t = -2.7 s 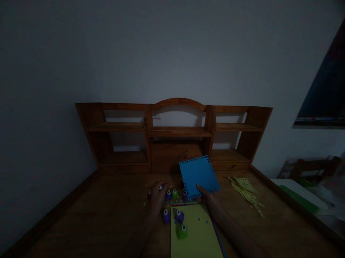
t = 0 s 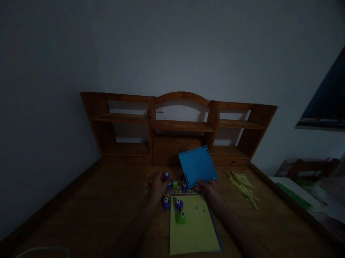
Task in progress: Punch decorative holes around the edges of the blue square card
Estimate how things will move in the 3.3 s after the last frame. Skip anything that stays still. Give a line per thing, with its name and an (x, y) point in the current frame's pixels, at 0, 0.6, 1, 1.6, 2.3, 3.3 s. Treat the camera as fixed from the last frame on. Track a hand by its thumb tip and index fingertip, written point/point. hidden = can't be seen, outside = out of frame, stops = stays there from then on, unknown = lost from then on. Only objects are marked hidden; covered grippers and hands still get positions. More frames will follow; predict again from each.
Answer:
purple craft punch: (166, 176) (167, 180) (168, 180) (168, 179) (170, 184) (168, 186)
left hand: (171, 177)/(168, 173) (171, 179)/(173, 176) (172, 178)/(172, 176) (174, 177)/(175, 177) (178, 188)/(178, 181) (166, 206)/(164, 198)

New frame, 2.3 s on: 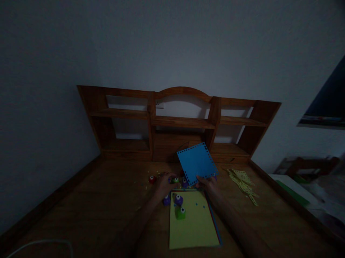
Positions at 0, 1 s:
left hand: (178, 184)/(178, 177) (166, 202)/(164, 194)

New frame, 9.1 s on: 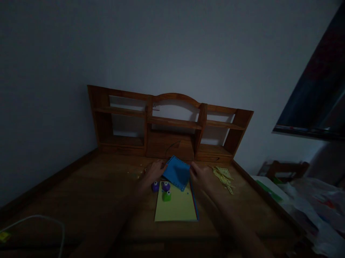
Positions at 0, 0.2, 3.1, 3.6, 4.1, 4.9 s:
blue square card with punched edges: (177, 173) (178, 173) hidden (189, 156) (187, 156) (184, 156)
green craft punch: hidden hidden (165, 169) (160, 163) (162, 166) (162, 166)
right hand: (191, 169)/(189, 167) (197, 162)/(194, 159) unknown

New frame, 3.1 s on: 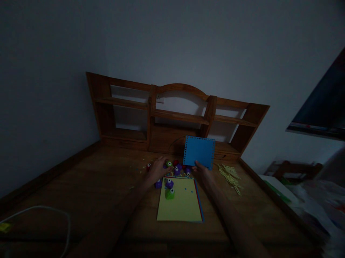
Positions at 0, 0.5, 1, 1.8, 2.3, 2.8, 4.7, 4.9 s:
green craft punch: (169, 165) (163, 159) (166, 163) (165, 162) (165, 162) (165, 157) (173, 162) (174, 163)
left hand: (171, 167)/(170, 162) (168, 158)/(168, 158) (175, 161)/(175, 163) (173, 161)/(173, 163) (173, 160)/(173, 162) (165, 152)/(170, 152) (178, 167)/(178, 162) (178, 168)/(178, 163)

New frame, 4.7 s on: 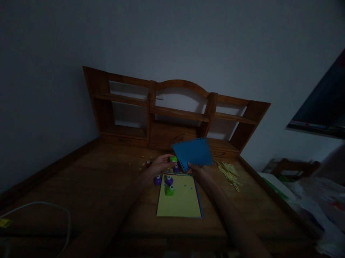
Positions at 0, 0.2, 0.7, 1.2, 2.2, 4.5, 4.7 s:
left hand: (177, 164)/(177, 159) (177, 165)/(178, 160) (177, 165)/(177, 160) (176, 162)/(178, 159) (177, 164)/(179, 158) (173, 154)/(173, 155) (171, 154)/(172, 151)
right hand: (190, 164)/(191, 168) (189, 165)/(191, 169) (188, 166)/(189, 170) (186, 169)/(187, 168) (185, 170)/(185, 166) (187, 167)/(189, 162) (188, 165)/(190, 162)

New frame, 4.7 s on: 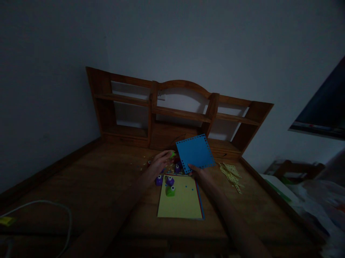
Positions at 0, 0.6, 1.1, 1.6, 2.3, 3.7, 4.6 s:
blue square card with punched edges: (195, 153) (193, 153) (188, 151) (180, 142) (182, 145) (183, 150) (177, 156)
green craft punch: (172, 154) (176, 156) (179, 166) (179, 163) (180, 165) (182, 172) (186, 168)
left hand: (172, 155)/(173, 151) (178, 159)/(178, 154) (181, 169)/(181, 164) (182, 168)/(180, 160) (182, 169)/(181, 163) (183, 166)/(184, 167) (179, 162)/(181, 166)
right hand: (190, 165)/(191, 163) (190, 165)/(191, 164) (194, 163)/(195, 162) (192, 162)/(187, 163) (183, 174)/(182, 166) (185, 168)/(183, 173) (189, 164)/(185, 170)

